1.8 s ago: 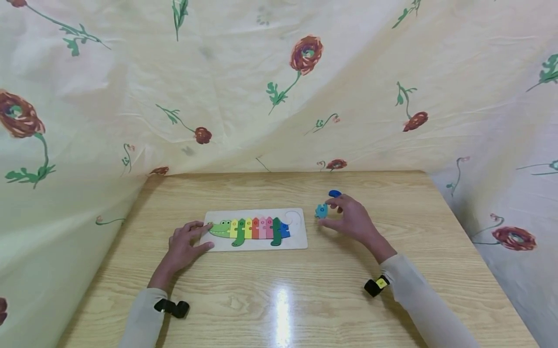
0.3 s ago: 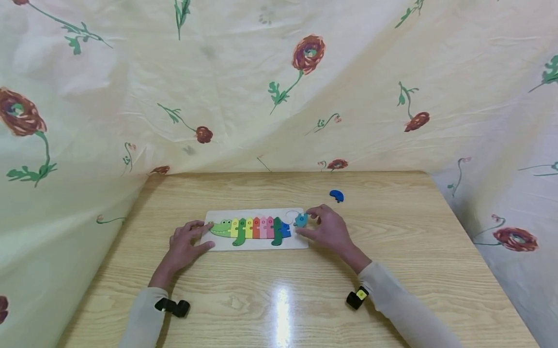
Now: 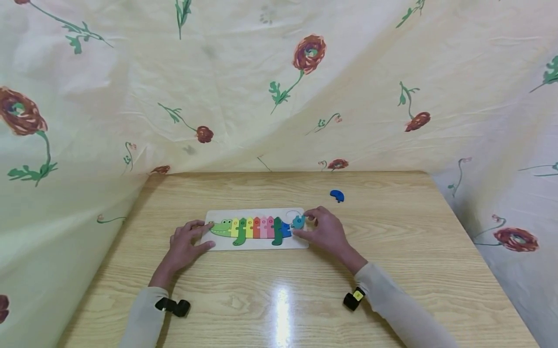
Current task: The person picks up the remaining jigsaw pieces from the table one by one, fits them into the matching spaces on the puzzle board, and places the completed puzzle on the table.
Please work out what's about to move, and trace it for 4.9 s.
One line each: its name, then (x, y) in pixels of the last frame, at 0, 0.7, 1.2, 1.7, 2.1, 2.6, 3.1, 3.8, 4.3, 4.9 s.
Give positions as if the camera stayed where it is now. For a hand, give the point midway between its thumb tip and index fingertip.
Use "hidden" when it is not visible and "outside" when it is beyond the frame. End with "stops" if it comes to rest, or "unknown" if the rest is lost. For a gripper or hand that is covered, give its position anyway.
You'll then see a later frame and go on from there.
right hand: (308, 226) (306, 226) (306, 227) (305, 229) (305, 229) (306, 229) (311, 225) (329, 211) (342, 200) (349, 192)

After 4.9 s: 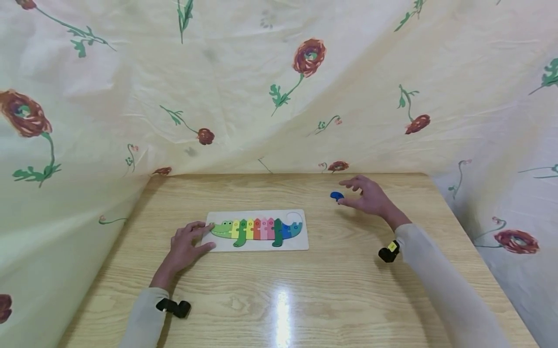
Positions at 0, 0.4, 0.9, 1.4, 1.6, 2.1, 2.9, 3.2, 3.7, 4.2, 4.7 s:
dark blue tail puzzle piece: (337, 196) (337, 196) (337, 196) (337, 197) (338, 196) (337, 197) (339, 198) (338, 197) (330, 197) (319, 200) (308, 206)
right hand: (348, 194) (347, 195) (347, 198) (347, 199) (347, 199) (348, 200) (349, 201) (348, 201) (341, 200) (330, 203) (318, 210)

